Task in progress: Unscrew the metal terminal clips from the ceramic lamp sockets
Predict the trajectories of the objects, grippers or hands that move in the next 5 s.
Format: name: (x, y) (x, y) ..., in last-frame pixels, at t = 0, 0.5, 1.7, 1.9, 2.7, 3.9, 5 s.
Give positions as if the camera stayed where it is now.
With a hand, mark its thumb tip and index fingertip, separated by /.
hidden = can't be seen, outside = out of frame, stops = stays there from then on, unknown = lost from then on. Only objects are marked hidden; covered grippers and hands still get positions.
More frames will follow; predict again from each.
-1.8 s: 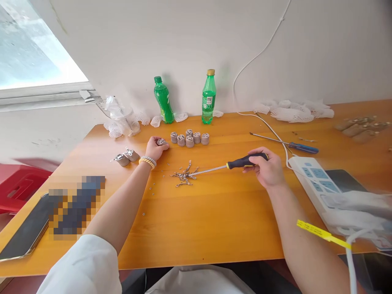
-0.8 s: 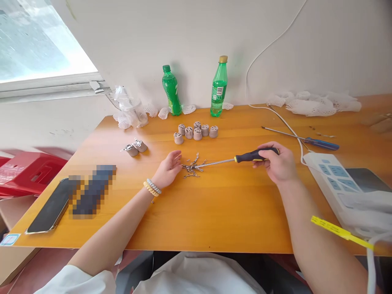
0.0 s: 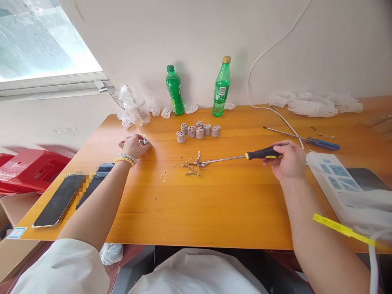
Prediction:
black and yellow screwdriver: (246, 156) (244, 157) (253, 153) (246, 156) (244, 156) (243, 156) (230, 152)
ceramic lamp socket: (143, 143) (190, 162) (186, 164) (184, 163) (182, 158) (187, 164) (185, 162)
left hand: (150, 145)/(144, 140) (194, 167)/(193, 164) (191, 171)/(190, 165) (193, 169)/(188, 165) (186, 159)/(183, 156) (192, 166)/(190, 162) (186, 164)/(182, 164)
right hand: (272, 147)/(275, 147) (268, 147)/(271, 148) (285, 149)/(284, 147) (276, 150)/(275, 148) (276, 151)/(274, 149) (270, 150)/(271, 150) (259, 141)/(256, 137)

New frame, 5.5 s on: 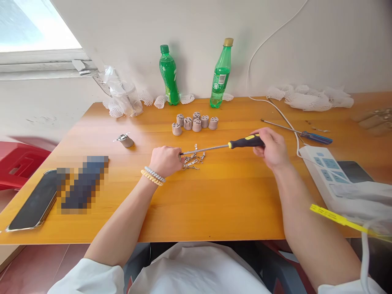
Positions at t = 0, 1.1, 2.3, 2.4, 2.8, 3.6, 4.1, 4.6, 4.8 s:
black and yellow screwdriver: (228, 145) (228, 147) (238, 151) (238, 152) (238, 152) (241, 156) (240, 154) (233, 152) (237, 151)
left hand: (182, 157)/(178, 158) (181, 158)/(176, 159) (190, 160)/(182, 157) (190, 160)/(183, 157) (192, 161)/(184, 157) (193, 164)/(186, 159) (193, 162)/(185, 159) stops
right hand: (261, 135)/(255, 130) (258, 142)/(257, 130) (262, 142)/(265, 141) (262, 143)/(265, 141) (263, 145)/(265, 141) (267, 152)/(271, 146) (266, 151)/(270, 146) (265, 135)/(259, 142) (264, 147)/(269, 136)

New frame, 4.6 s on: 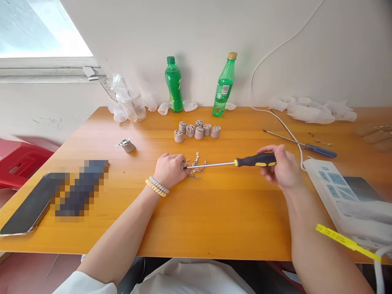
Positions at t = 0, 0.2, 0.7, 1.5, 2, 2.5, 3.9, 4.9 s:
black and yellow screwdriver: (235, 163) (239, 162) (237, 161) (236, 160) (245, 161) (245, 163) (242, 163) (252, 160)
ceramic lamp socket: (183, 165) (185, 167) (186, 166) (184, 165) (181, 162) (173, 152) (172, 130) (172, 130)
left hand: (189, 169)/(184, 164) (191, 169)/(184, 166) (193, 169)/(184, 165) (193, 169)/(182, 166) (182, 169)/(184, 158) (179, 158)/(171, 149) (163, 170)/(150, 161) (195, 168)/(193, 159)
right hand: (268, 147)/(262, 154) (268, 160)/(272, 149) (272, 150)/(266, 148) (269, 154)/(263, 147) (270, 159)/(275, 151) (266, 159)/(270, 152) (265, 159)/(269, 154) (282, 158)/(283, 151)

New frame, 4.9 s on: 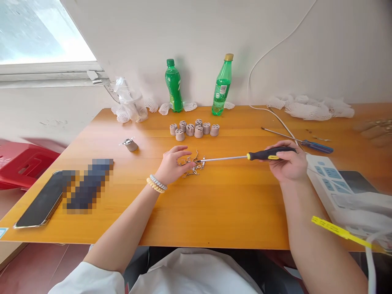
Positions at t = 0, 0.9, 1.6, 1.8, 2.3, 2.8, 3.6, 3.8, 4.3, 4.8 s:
black and yellow screwdriver: (249, 156) (248, 149) (239, 156) (239, 156) (239, 159) (232, 157) (233, 158) (233, 157) (237, 155) (237, 155)
ceramic lamp socket: (131, 145) (129, 143) (184, 158) (185, 158) (183, 157) (179, 155) (183, 163) stops
left hand: (195, 164)/(193, 156) (141, 144)/(134, 142) (193, 161)/(192, 153) (194, 162)/(194, 153) (186, 159)/(187, 150) (179, 157)/(179, 153) (182, 162)/(180, 161) (182, 163)/(180, 161) (184, 165)/(185, 158) (185, 163)/(183, 160)
right hand: (277, 153)/(277, 146) (275, 148)/(276, 145) (266, 153)/(267, 150) (265, 153)/(266, 150) (269, 165)/(272, 155) (277, 147)/(257, 151) (260, 149)/(259, 148) (272, 143)/(257, 145) (263, 147)/(263, 145) (266, 152)/(264, 144)

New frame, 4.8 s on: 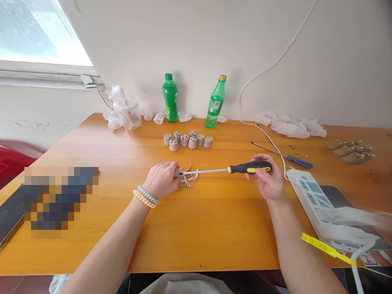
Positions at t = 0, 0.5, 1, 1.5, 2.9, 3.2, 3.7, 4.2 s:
ceramic lamp socket: (176, 172) (175, 175) (174, 177) stops
left hand: (178, 175)/(176, 171) (175, 178)/(175, 173) (176, 182)/(177, 179) (177, 184)/(177, 180) (175, 184)/(176, 181) stops
right hand: (257, 168)/(255, 159) (262, 159)/(249, 164) (254, 164)/(252, 161) (260, 163)/(252, 159) (255, 169)/(254, 159) (254, 166)/(253, 162) (259, 166)/(250, 158) (251, 175)/(254, 157)

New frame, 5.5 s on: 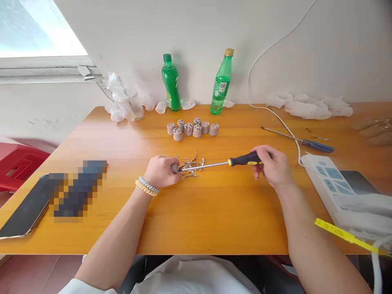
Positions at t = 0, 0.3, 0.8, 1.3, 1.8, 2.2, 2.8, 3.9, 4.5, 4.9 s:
left hand: (177, 172)/(175, 171) (177, 173)/(177, 171) (180, 173)/(179, 171) (181, 173)/(180, 171) (181, 173)/(180, 172) (181, 173)/(181, 170) (178, 175)/(171, 175) (181, 174)/(182, 170) (183, 175)/(185, 169) (183, 175)/(186, 167)
right hand: (259, 149)/(253, 152) (259, 150)/(253, 148) (260, 152)/(263, 152) (258, 154)/(262, 152) (259, 154)/(262, 152) (259, 154)/(263, 153) (259, 157)/(263, 147) (263, 148)/(253, 150) (264, 153)/(258, 145) (261, 151)/(257, 149)

